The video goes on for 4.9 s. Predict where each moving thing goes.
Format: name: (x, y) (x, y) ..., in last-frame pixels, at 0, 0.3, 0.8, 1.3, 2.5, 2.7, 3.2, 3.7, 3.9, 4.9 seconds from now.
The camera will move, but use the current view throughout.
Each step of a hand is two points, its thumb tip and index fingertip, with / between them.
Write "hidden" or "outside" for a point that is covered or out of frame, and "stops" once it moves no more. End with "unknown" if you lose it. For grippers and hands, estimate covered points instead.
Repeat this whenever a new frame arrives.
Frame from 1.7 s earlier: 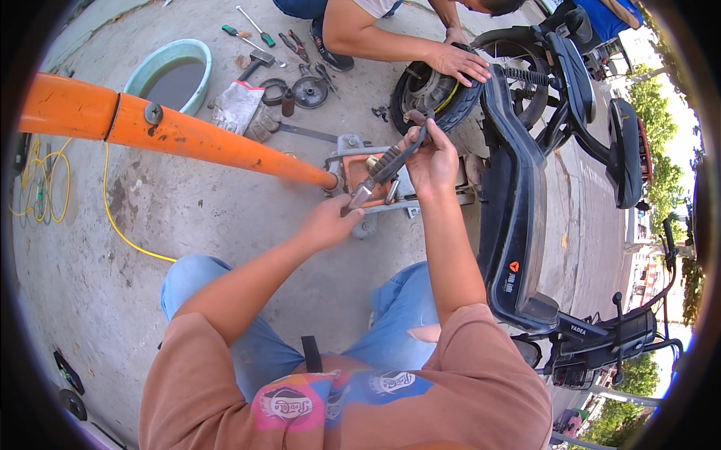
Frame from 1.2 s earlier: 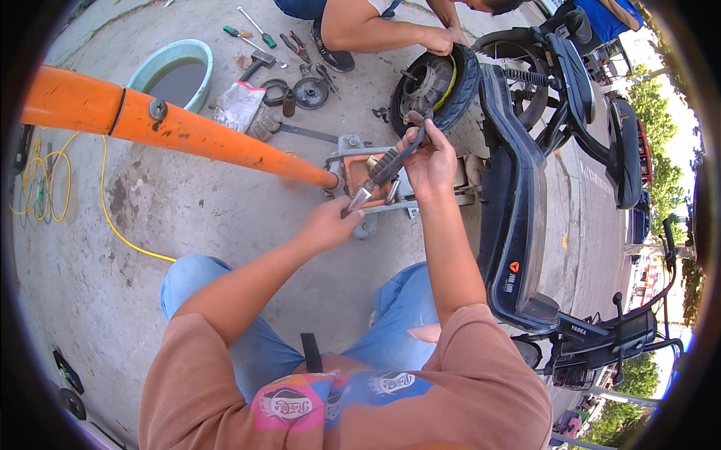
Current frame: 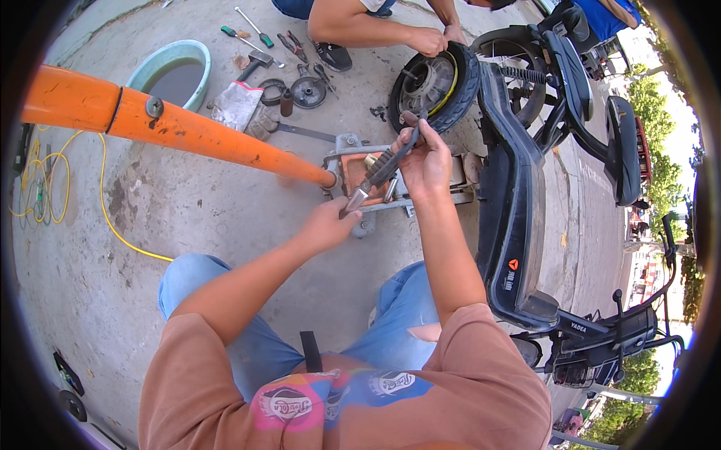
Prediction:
tire inflator with pressure gauge: (376, 178) (376, 178) (375, 176) (376, 176) (373, 167) (372, 165) (378, 167) (380, 175) (376, 182) (393, 182)
left hand: (360, 214)/(351, 215) (357, 214)/(350, 215) (357, 210)/(348, 213) (357, 210)/(349, 214) (353, 201)/(345, 205) (352, 199)/(343, 202) (354, 195)/(341, 199) (351, 208)/(339, 209) (347, 215)/(336, 221) (361, 227)/(344, 229)
right hand: (425, 122)/(405, 116) (423, 121)/(404, 115) (428, 120)/(409, 114) (429, 119)/(410, 113) (434, 120)/(417, 114) (435, 120)/(418, 114) (449, 126)/(431, 121) (445, 125)/(426, 121) (440, 122)/(421, 122) (448, 120)/(426, 119)

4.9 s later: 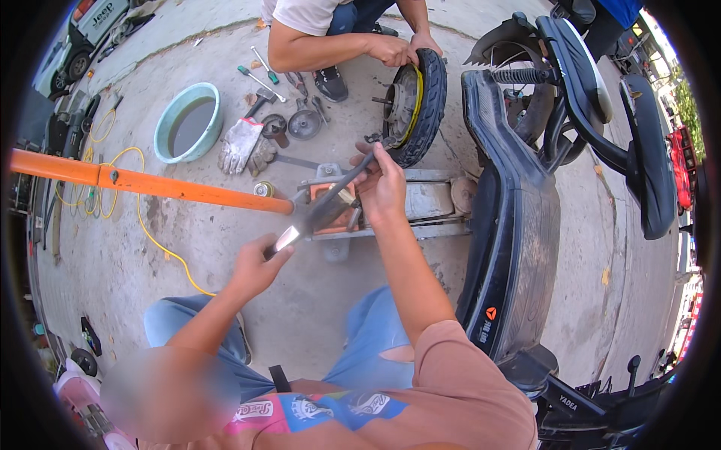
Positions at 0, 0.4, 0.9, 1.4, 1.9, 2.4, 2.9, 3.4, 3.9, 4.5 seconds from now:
tire inflator with pressure gauge: (319, 211) (321, 214) (331, 218) (349, 225) (336, 219) (346, 225) stops
left hand: (290, 251)/(281, 251) (292, 255)/(282, 256) (301, 259)/(288, 264) (312, 261)/(306, 258) (298, 253)/(291, 252) (304, 256)/(298, 252) stops
right hand: (381, 144)/(360, 146) (381, 144)/(360, 146) (385, 142)/(362, 145) (418, 165)/(397, 168) (417, 178)/(395, 181) (417, 183)/(400, 184) (414, 179)/(397, 182) (409, 177)/(389, 182) stops

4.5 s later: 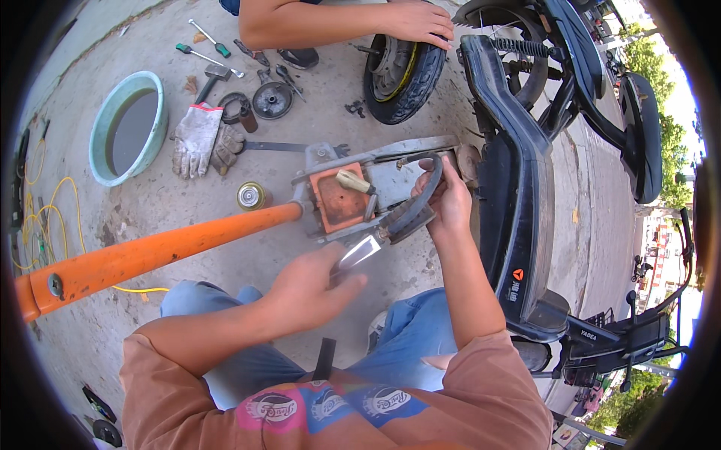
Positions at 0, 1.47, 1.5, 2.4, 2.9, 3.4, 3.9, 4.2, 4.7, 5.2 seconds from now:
tire inflator with pressure gauge: (398, 224) (376, 176) (377, 176) (371, 163) (378, 171) (374, 161) (369, 143) (375, 144) (367, 135) (360, 124)
left hand: (361, 280)/(344, 266) (348, 232)/(336, 225) (349, 231)/(336, 225) (343, 220)/(335, 216) (350, 226)/(342, 224) (349, 217)/(341, 209) (356, 196)/(348, 192) (365, 193)/(361, 191) (352, 189)/(348, 186) (343, 177)/(340, 179)
right hand: (447, 157)/(422, 165) (436, 166)/(419, 167) (436, 166)/(420, 167) (424, 171)/(409, 172) (421, 171)/(406, 171) (424, 174)/(408, 172) (424, 187)/(411, 171) (424, 189)/(411, 171) (420, 185)/(407, 170) (415, 186)/(407, 171)

